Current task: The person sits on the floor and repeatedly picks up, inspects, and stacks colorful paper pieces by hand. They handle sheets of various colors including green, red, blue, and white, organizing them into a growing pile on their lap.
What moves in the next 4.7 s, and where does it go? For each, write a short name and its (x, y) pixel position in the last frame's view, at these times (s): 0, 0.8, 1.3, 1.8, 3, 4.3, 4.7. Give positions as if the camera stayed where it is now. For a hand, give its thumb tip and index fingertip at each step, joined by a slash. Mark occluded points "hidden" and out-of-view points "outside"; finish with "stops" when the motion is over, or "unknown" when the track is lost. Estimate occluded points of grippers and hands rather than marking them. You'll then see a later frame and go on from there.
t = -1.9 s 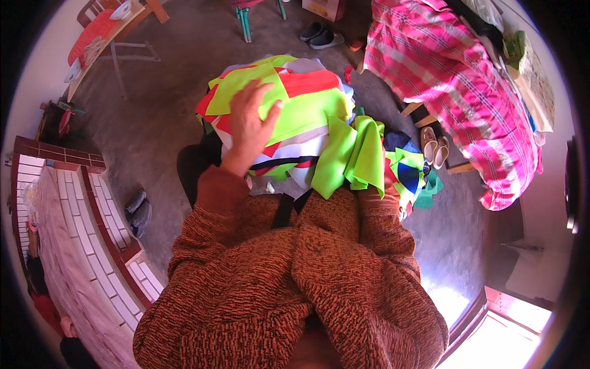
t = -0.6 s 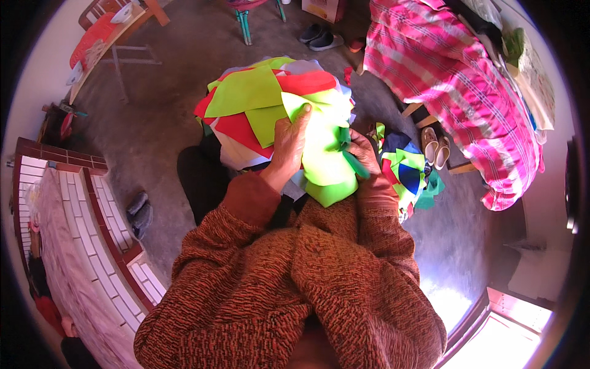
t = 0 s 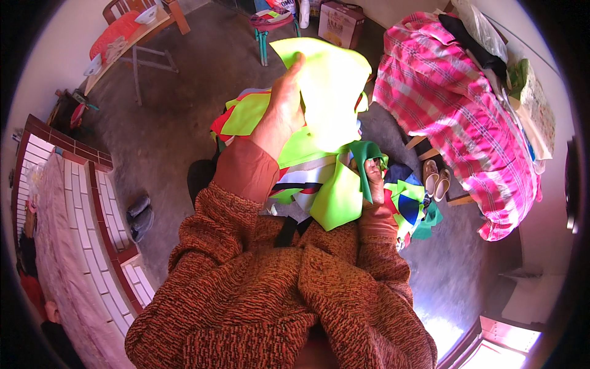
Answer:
broad lime green piece: (330, 83) (316, 113) stops
pointed lime green piece: (337, 198) (338, 198) (337, 199) (339, 207) (273, 160) (258, 154) (258, 154)
dark green triangular piece: (365, 159) (361, 157) (363, 157) (363, 156) (366, 158) (352, 164) (370, 155)
left hand: (301, 54)/(322, 62) (285, 104)/(272, 95) (301, 127)/(300, 108) (350, 185)/(354, 160) (268, 136)/(266, 127) (352, 181)/(349, 153) (355, 173)/(348, 149)
right hand: (369, 162)/(361, 153) (368, 161)/(359, 154) (371, 159)/(361, 152) (371, 156)/(361, 152) (374, 161)/(363, 155) (341, 171)/(345, 157) (356, 164)/(367, 148)

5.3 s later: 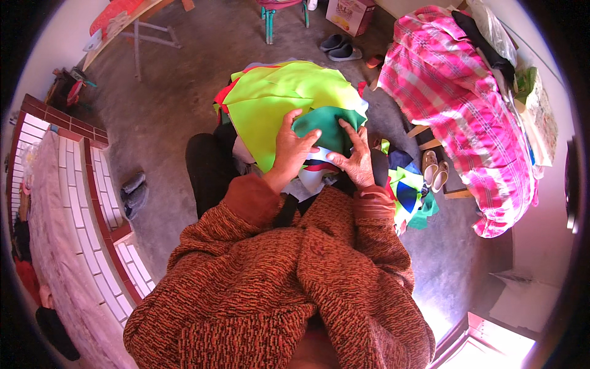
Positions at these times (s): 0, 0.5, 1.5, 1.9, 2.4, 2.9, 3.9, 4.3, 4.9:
red piece: hidden hidden (385, 189) (385, 189) (385, 189) (382, 195) (412, 197) (440, 195) (467, 181)
bunch of lime green pieces: (406, 184) (406, 184) (406, 184) (406, 184) (406, 184) (407, 168) (411, 169) (434, 165) (441, 169)
left hand: (318, 128)/(303, 111) (294, 126)/(287, 106) (321, 132)/(325, 105) (318, 133)/(314, 106) (312, 137)/(315, 107) (314, 136)/(314, 104) (322, 134)/(317, 108) (321, 132)/(323, 107) (323, 132)/(329, 106)
right hand: (331, 150)/(342, 124) (356, 131)/(358, 119) (368, 232)/(369, 230) (375, 216)/(380, 214) (383, 199)/(393, 185) (385, 204)/(386, 192) (408, 203)/(411, 197) (436, 194)/(439, 189) (460, 177)/(458, 168)

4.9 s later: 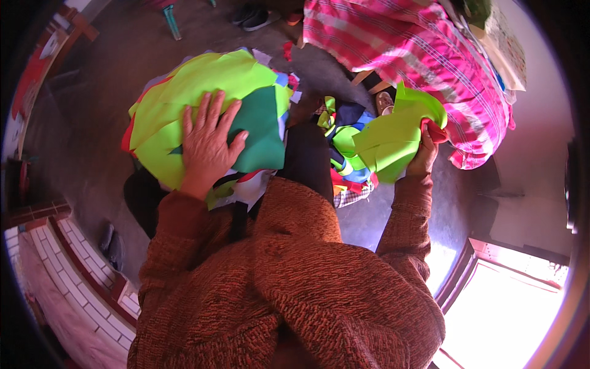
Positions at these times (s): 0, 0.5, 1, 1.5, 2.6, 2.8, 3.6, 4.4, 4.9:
red piece: (433, 131) (342, 154) (345, 155) (346, 153) (346, 150) (346, 149) (339, 144) (322, 153) (306, 148)
bunch of lime green pieces: (398, 134) (317, 161) (318, 162) (322, 164) (325, 159) (326, 160) (315, 164) (309, 178) (310, 181)
small lime green piece: hidden hidden hidden (308, 172) (172, 91) (174, 88) (158, 105) stops
left hand: (242, 133)/(236, 102) (253, 144)/(241, 115) (294, 173)/(294, 181) (289, 180)/(292, 164) (151, 91)/(149, 89) (155, 92)/(151, 91) (184, 118)/(176, 104) (306, 165)/(297, 154) (269, 148)/(270, 148)
right hand: (424, 125)/(418, 115) (333, 159)/(311, 139) (340, 160)/(314, 146) (345, 153)/(335, 159) (351, 153)/(337, 154) (351, 155)/(337, 155) (333, 146)/(316, 145) (312, 158)/(306, 148) (309, 161)/(308, 142)

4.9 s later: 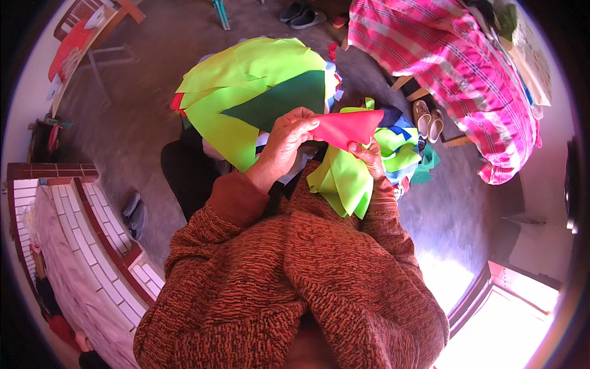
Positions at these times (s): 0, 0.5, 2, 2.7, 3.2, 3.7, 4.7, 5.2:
red piece: (348, 128) (276, 89) (230, 114) (239, 114) (256, 119) stops
bunch of lime green pieces: (345, 175) (349, 162) stops
left hand: (316, 120)/(316, 122) (284, 92)/(280, 92) (237, 116)/(238, 100) (260, 126)/(254, 108) (277, 131)/(272, 118) (273, 130)/(272, 126) (337, 157)/(328, 153) (338, 147)/(331, 144)
right hand: (349, 144)/(349, 127) (355, 141)/(353, 123) (353, 138)/(351, 122) (354, 138)/(351, 122) (354, 138)/(351, 122) (353, 137)/(350, 122) (366, 132)/(350, 124) (362, 132)/(351, 125)

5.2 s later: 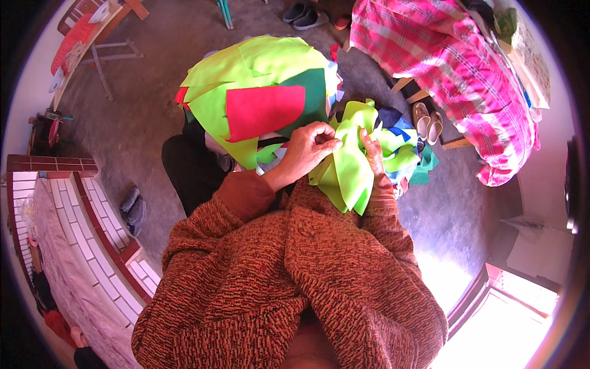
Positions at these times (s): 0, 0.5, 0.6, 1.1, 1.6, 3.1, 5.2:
bunch of lime green pieces: (350, 159) (351, 151) (354, 126) (346, 155) (344, 154) stops
tapered lime green piece: hidden (351, 175) (351, 172) (319, 41) (303, 68) (277, 48) (277, 48)
large lime green piece: hidden hidden hidden hidden hidden (344, 153) (278, 94)
left hand: (339, 143)/(333, 141) (341, 167)/(346, 164) (338, 155)/(344, 151) (284, 33)/(291, 27) (270, 70)/(267, 67) (340, 149)/(340, 125) (254, 107)/(238, 88)
right hand: (363, 130)/(352, 123) (354, 136)/(350, 125) (354, 137)/(350, 123) (354, 136)/(353, 122) (353, 136)/(353, 121) (364, 129)/(353, 120) (361, 131)/(358, 119)

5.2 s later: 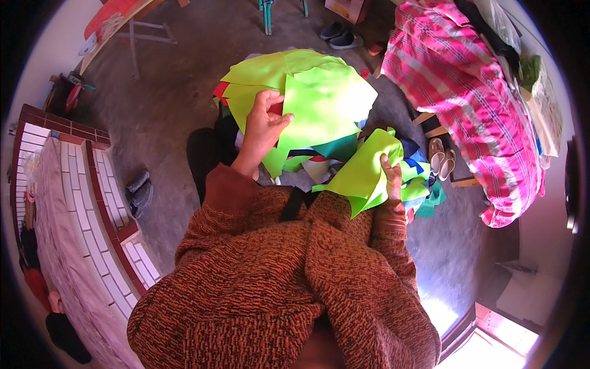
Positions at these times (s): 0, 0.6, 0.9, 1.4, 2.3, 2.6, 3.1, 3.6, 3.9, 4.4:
bunch of lime green pieces: (366, 173) (366, 172) (363, 171) (363, 172) (371, 159) (369, 161) (354, 167) (349, 159) (365, 167) (362, 171)
left hand: (291, 116)/(279, 94) (288, 137)/(285, 108) (285, 133)/(285, 108) (302, 119)/(296, 90) (370, 191)/(360, 175) (365, 177)/(360, 169) (354, 159)/(352, 162) (339, 150)/(344, 148) (356, 178)/(353, 173) (362, 168)/(361, 155)
right hand: (383, 157)/(382, 145) (383, 156)/(382, 145) (383, 154)/(380, 145) (383, 154)/(381, 145) (381, 153)/(374, 140) (380, 167)/(376, 142) (364, 169)/(366, 148) (368, 164)/(371, 145) (368, 167)/(367, 148) (360, 170)/(359, 158)

